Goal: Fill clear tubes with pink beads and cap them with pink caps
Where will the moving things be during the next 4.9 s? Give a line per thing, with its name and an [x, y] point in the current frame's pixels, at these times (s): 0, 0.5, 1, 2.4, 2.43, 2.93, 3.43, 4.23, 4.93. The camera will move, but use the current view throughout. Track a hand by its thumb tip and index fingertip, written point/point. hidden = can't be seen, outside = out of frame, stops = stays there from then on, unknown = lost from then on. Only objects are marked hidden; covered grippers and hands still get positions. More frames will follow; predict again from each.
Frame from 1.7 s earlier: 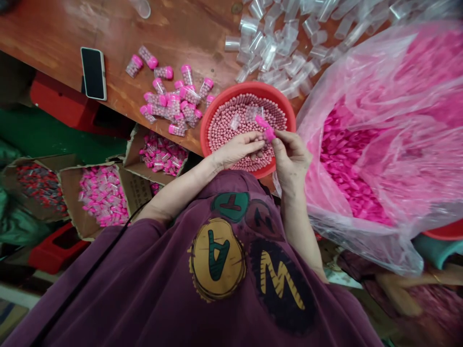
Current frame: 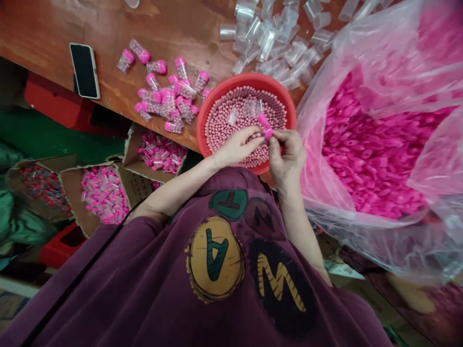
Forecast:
clear plastic tube: [260, 141] [257, 142] [261, 153] [253, 150] [252, 150] [240, 152] hidden hidden hidden
pink flip cap: [266, 129] [262, 129] [267, 142] [261, 140] [260, 140] [246, 144] hidden hidden hidden
clear plastic tube: [233, 117] [233, 117] [233, 117] [233, 117] [233, 117] [233, 117] [233, 117] [237, 136] hidden
left hand: [274, 136]/[267, 138] [270, 139]/[266, 134] [280, 147]/[268, 149] [259, 136]/[260, 144] [259, 136]/[260, 144] [243, 137]/[247, 147] unknown
right hand: [269, 137]/[264, 137] [267, 139]/[262, 138] [292, 129]/[268, 132] [248, 161]/[262, 129] [245, 161]/[260, 129] [231, 159]/[239, 147] [223, 123]/[235, 114] [242, 137]/[241, 133] [257, 143]/[255, 131]

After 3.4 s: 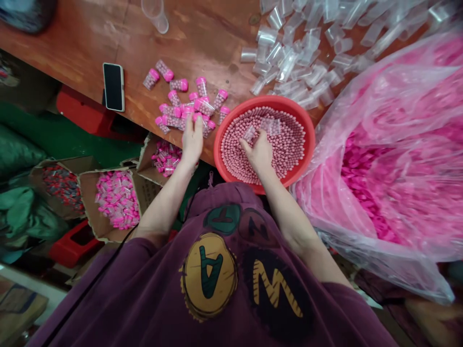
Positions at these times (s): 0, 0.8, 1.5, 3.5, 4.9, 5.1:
clear plastic tube: [250, 134] [252, 153] hidden [281, 173] [276, 174] [280, 170]
pink flip cap: hidden hidden hidden hidden [278, 163] [287, 159]
right hand: [238, 139]/[250, 131] [256, 153]/[255, 150] [271, 160]/[269, 148] unknown

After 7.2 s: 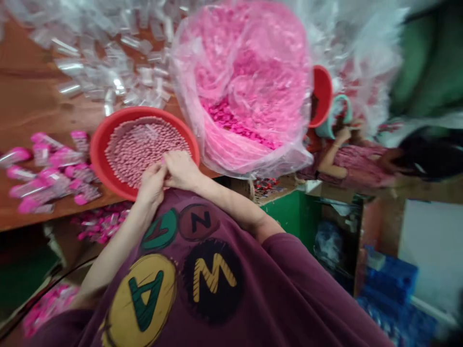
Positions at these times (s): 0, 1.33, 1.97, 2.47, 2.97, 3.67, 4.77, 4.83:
clear plastic tube: [153, 131] [157, 128] [165, 141] [173, 151] [168, 149] hidden [165, 153] [166, 154]
pink flip cap: hidden hidden hidden hidden hidden [184, 173] [192, 181] [187, 179]
left hand: [176, 158]/[172, 166] [90, 154]/[87, 143] [145, 161]/[154, 160] [174, 158]/[176, 149] [168, 147]/[172, 142] [145, 169]/[151, 160] [170, 157]/[172, 153] [169, 158]/[170, 151]
right hand: [163, 176]/[166, 160] [160, 134]/[159, 126] [172, 151]/[175, 148] unknown

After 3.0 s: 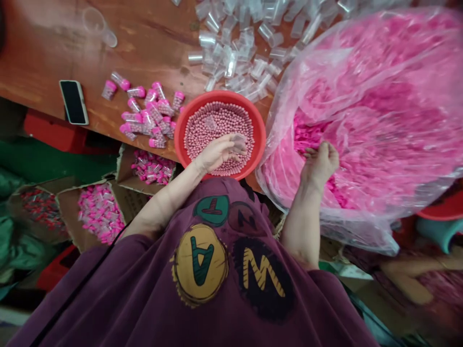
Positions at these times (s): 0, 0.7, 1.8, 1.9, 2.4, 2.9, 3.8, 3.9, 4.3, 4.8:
clear plastic tube: [238, 145] hidden [225, 144] [225, 145] [222, 148] [219, 149] [220, 151] [220, 151] [220, 153] [219, 156]
pink flip cap: hidden [231, 171] [234, 182] [232, 177] [237, 135] [224, 140] [231, 145] [234, 142] [228, 146] [227, 147]
left hand: [238, 142]/[243, 139] [203, 148]/[210, 143] [225, 149]/[230, 146] [225, 150]/[229, 144] [223, 149]/[234, 140] [230, 145]/[229, 146] [230, 149]/[232, 149] [229, 149]/[232, 148] [232, 150]/[231, 151] [234, 148]/[231, 153]
right hand: [322, 142]/[323, 142] [226, 156]/[226, 155] [231, 183]/[229, 180] [231, 179]/[231, 175] [237, 139]/[237, 129] [225, 142]/[222, 137] [229, 149]/[231, 140] [234, 147]/[235, 137] [228, 149]/[227, 143] [230, 149]/[225, 145]

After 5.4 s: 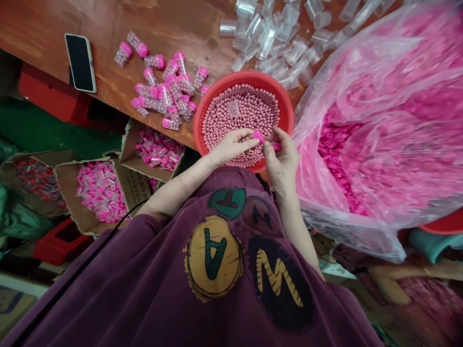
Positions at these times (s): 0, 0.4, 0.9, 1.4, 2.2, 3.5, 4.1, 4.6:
clear plastic tube: [252, 145] [251, 147] [252, 148] [208, 124] hidden hidden hidden hidden
pink flip cap: [258, 137] [259, 138] [255, 137] [214, 119] hidden hidden hidden hidden
clear plastic tube: [234, 109] [234, 109] [234, 109] [234, 109] [237, 126] [262, 130] [261, 133] [257, 130]
pink flip cap: hidden hidden hidden hidden hidden [333, 148] [269, 123] [270, 125]
left hand: [265, 140]/[260, 141] [264, 142]/[257, 146] [265, 132]/[255, 145] [216, 120]/[215, 122] [241, 131]/[240, 133] [265, 137]/[265, 131] [262, 137]/[271, 130] [258, 124]/[264, 127]
right hand: [264, 143]/[271, 130] [263, 140]/[263, 133] [239, 152]/[250, 133] [225, 139]/[232, 125] [234, 131]/[238, 131] [334, 152]/[344, 151] [272, 125]/[269, 121] [265, 133]/[266, 118]

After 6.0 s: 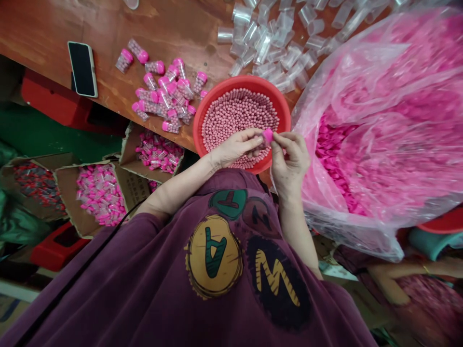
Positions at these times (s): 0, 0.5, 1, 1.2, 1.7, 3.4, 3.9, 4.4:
clear plastic tube: [260, 142] [258, 144] [245, 140] [247, 143] [256, 148] hidden hidden hidden
pink flip cap: [268, 136] [266, 138] [255, 131] [257, 135] [261, 139] hidden hidden hidden
handful of clear plastic tubes: hidden hidden hidden hidden hidden [273, 78] [273, 79] [295, 65]
left hand: [266, 137]/[269, 139] [270, 138]/[269, 137] [254, 125]/[254, 130] [255, 127]/[255, 132] [266, 141]/[265, 138] unknown
right hand: [272, 142]/[266, 134] [269, 142]/[265, 137] [265, 152]/[277, 140] [267, 147]/[273, 144] [244, 155]/[261, 130] [294, 88]/[289, 101] [281, 61]/[283, 67] unknown

